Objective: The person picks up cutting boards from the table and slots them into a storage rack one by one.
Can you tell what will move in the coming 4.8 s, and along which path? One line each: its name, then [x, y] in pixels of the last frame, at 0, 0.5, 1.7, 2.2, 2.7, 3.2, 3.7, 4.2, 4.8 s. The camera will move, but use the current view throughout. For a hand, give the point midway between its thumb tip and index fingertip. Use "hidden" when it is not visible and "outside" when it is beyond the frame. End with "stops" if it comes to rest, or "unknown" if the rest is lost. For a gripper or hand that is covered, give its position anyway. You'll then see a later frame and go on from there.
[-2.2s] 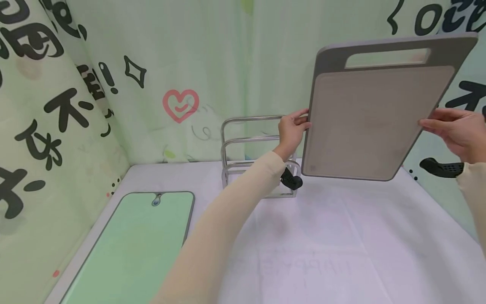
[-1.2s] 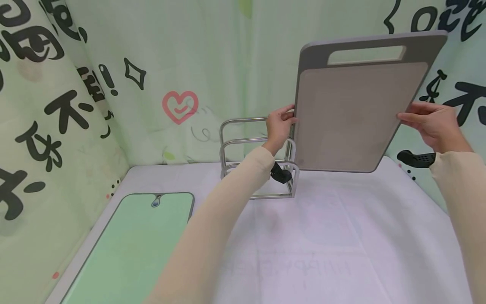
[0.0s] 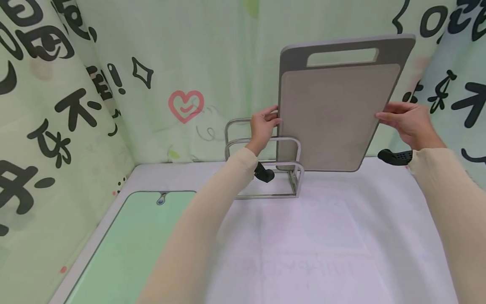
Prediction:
gray cutting board with handle: [332, 109] [322, 109] [297, 110] [288, 109] [282, 109] [277, 109] [272, 109] [269, 109] [267, 109]
left hand: [286, 113] [278, 113] [255, 114] [249, 114] [243, 115] [238, 115] [234, 114] [231, 114] [230, 113]
right hand: [379, 109] [369, 109] [341, 110] [334, 110] [328, 111] [322, 110] [318, 111] [315, 111] [313, 111]

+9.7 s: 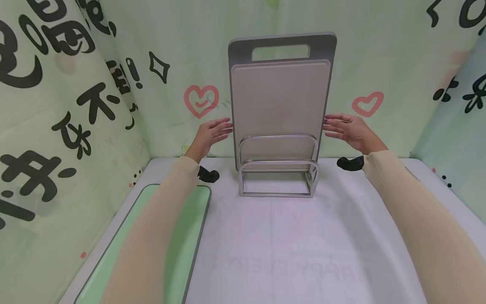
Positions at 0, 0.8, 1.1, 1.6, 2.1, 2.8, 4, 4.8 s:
left hand: [235, 122] [235, 137] [233, 143] [228, 154] [219, 163] [204, 176] [159, 190] [140, 198]
right hand: [332, 119] [333, 136] [332, 140] [332, 146] [312, 158] [263, 181] [224, 200] [214, 204]

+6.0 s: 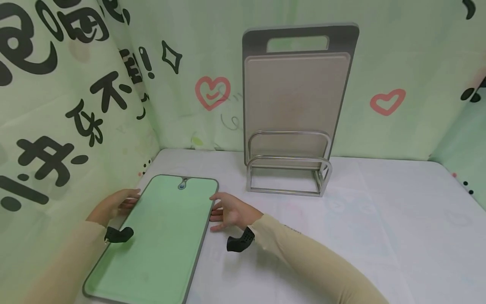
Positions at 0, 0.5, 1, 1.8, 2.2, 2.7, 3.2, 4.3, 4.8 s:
green cutting board: [160, 232] [160, 232] [163, 228] [167, 226] [168, 225] [168, 225] [167, 221] [172, 186] [173, 173]
right hand: [219, 203] [218, 204] [217, 203] [217, 205] [220, 204] [220, 204] [221, 199] [223, 164] [226, 150]

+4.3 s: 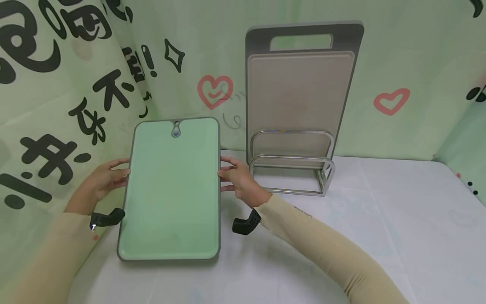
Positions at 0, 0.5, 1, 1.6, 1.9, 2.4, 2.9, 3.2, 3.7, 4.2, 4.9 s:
green cutting board: [173, 186] [175, 172] [176, 159] [176, 148] [179, 145] [183, 140] [191, 136] [196, 133] [201, 129] [203, 123] [214, 118]
right hand: [225, 164] [228, 149] [230, 138] [233, 133] [235, 132] [240, 130] [248, 129] [253, 127] [257, 126] [260, 122] [271, 117]

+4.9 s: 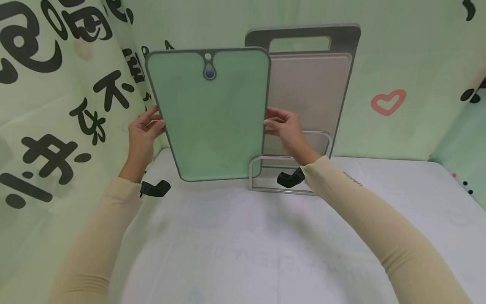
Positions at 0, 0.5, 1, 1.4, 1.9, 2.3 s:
green cutting board: [213, 118] [226, 117] [233, 117] [240, 116] [250, 116] [258, 116]
left hand: [173, 113] [185, 111] [191, 111] [198, 111] [208, 110] [215, 111]
right hand: [270, 117] [281, 116] [287, 116] [295, 116] [303, 116] [312, 115]

